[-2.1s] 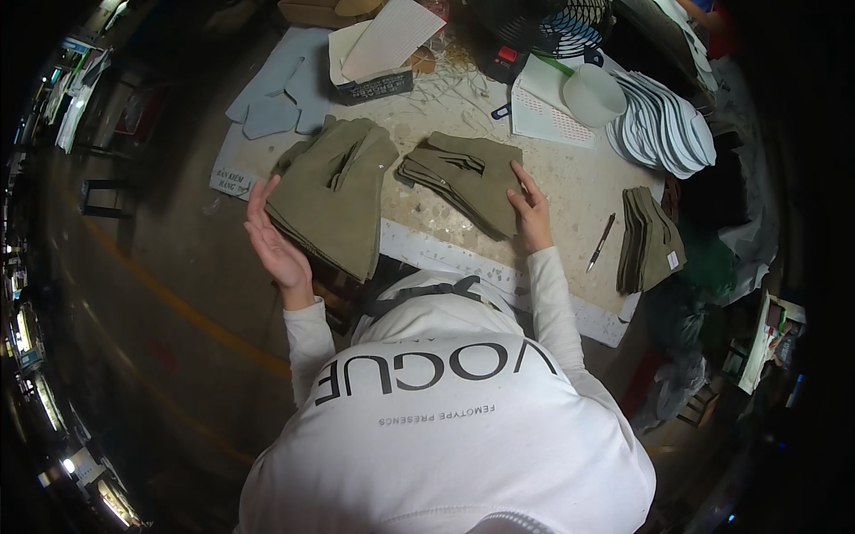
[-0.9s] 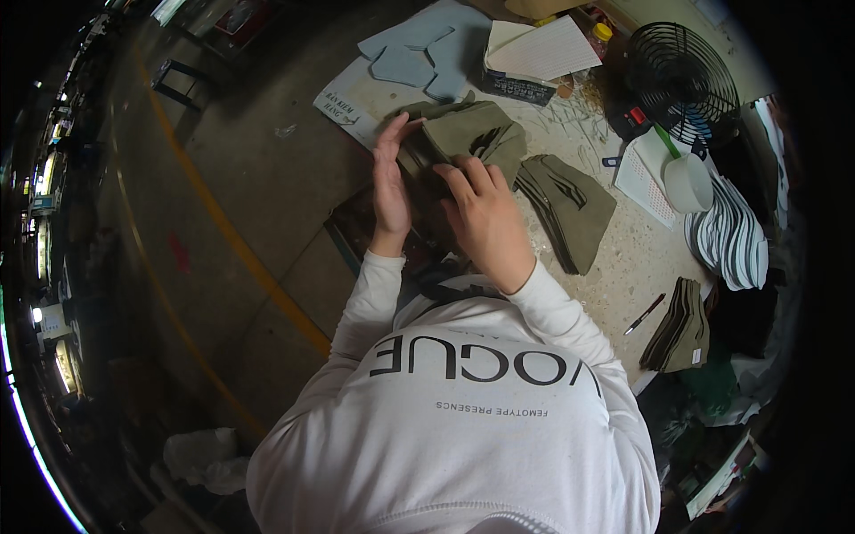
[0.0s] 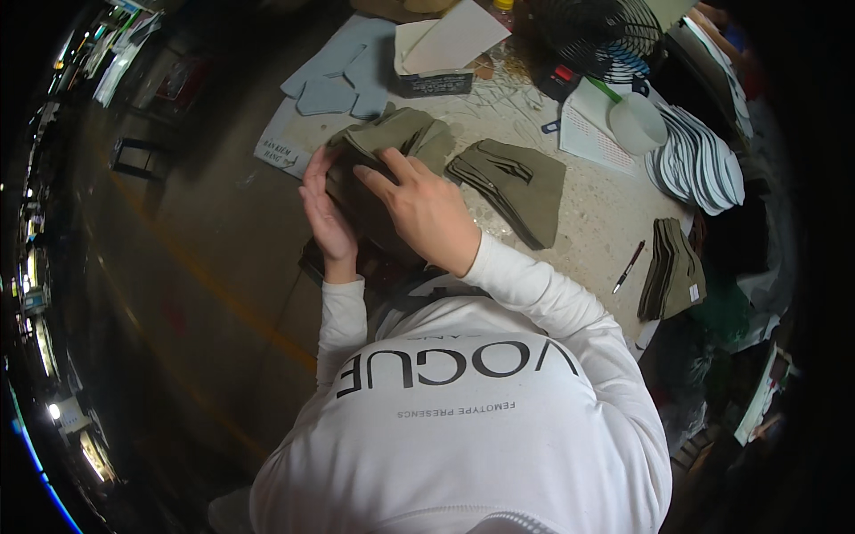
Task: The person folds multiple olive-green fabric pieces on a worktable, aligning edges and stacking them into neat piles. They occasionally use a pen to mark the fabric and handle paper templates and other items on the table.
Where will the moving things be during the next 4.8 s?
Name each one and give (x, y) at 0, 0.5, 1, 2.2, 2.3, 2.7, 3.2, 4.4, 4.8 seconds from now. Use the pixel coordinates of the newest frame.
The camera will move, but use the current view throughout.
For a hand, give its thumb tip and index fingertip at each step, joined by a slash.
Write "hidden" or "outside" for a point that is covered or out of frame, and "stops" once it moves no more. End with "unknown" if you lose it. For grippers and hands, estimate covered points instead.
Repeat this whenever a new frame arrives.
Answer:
right hand: (394, 198)/(366, 168) (552, 202)/(561, 176) (531, 189)/(572, 174) (385, 222)/(368, 181) (399, 208)/(383, 167) (555, 198)/(560, 183) (519, 228)/(563, 177) (394, 221)/(372, 197) (513, 193)/(516, 153)

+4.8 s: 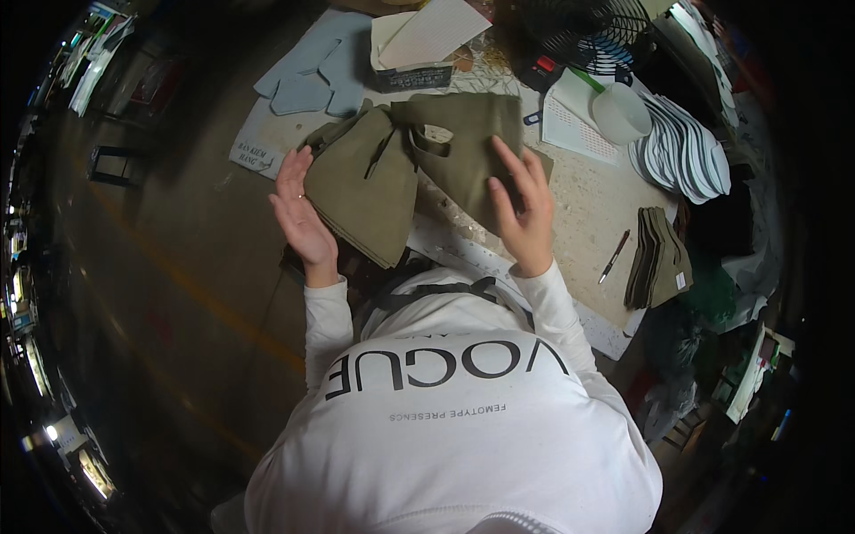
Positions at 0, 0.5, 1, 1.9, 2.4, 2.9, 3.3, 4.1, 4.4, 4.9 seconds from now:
small stack of olive-green fabric pieces: (496, 181) (496, 181) (496, 181) (496, 181) (496, 181) (497, 176) (493, 186) (495, 208) (485, 210) (488, 214)
large stack of olive-green fabric pieces: (363, 184) (363, 184) (360, 170) (354, 167) (376, 168) stops
right hand: (496, 189)/(499, 149) (534, 194)/(544, 169) (360, 238)/(335, 210) (373, 217)/(342, 186) (531, 199)/(544, 171) (541, 181)/(526, 181) (534, 166)/(500, 171) (508, 202)/(516, 197) (495, 195)/(505, 200) (485, 43)/(489, 46)

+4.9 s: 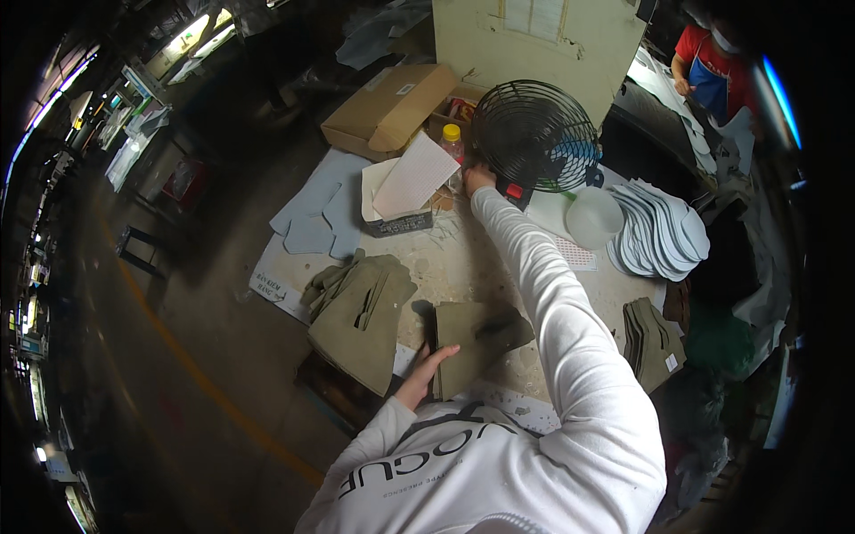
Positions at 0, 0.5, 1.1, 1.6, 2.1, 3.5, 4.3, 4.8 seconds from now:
small stack of olive-green fabric pieces: (473, 342) (474, 340) (473, 340) (463, 323) (497, 304) (460, 285) (542, 351) (557, 342)
thin rubber band: hidden hidden (456, 204) (541, 268) hidden hidden hidden hidden
left hand: (454, 347)/(452, 336) (453, 347)/(454, 336) (457, 345)/(456, 336) (444, 321)/(454, 308) (459, 297)/(485, 293) (448, 280)/(461, 278) (284, 348)/(288, 339) (327, 355)/(335, 352)
right hand: (468, 173)/(472, 174) (471, 166)/(474, 167) (464, 205)/(460, 202) (546, 267)/(541, 261) (508, 316)/(495, 292) (537, 337)/(481, 340) (533, 307)/(530, 293) (361, 370)/(349, 351)

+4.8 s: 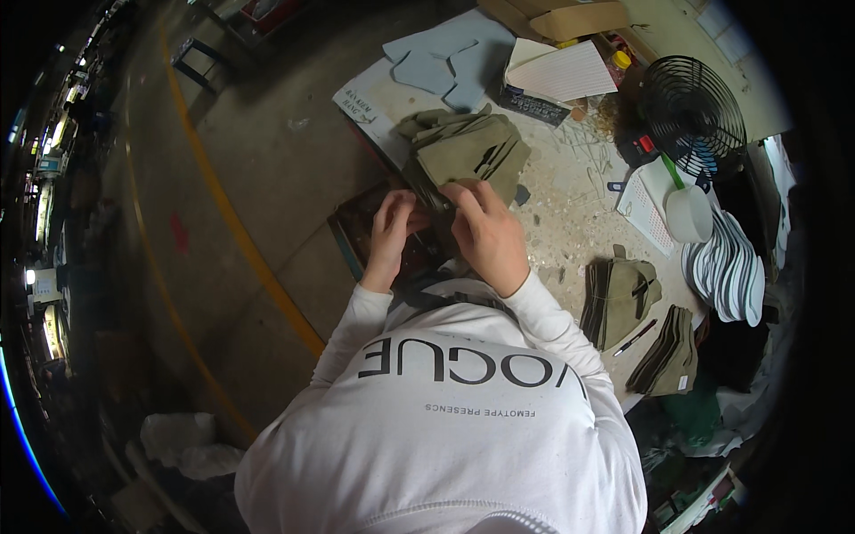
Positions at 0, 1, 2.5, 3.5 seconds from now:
slotted olive-green fabric piece: (472, 158) (570, 214) stops
left hand: (407, 195)/(415, 195) (423, 192)/(414, 194) (420, 189)/(415, 192) (453, 255)/(456, 269)
right hand: (451, 224)/(452, 197) (579, 241)/(592, 217) (453, 230)/(455, 208) (463, 204)/(445, 179)

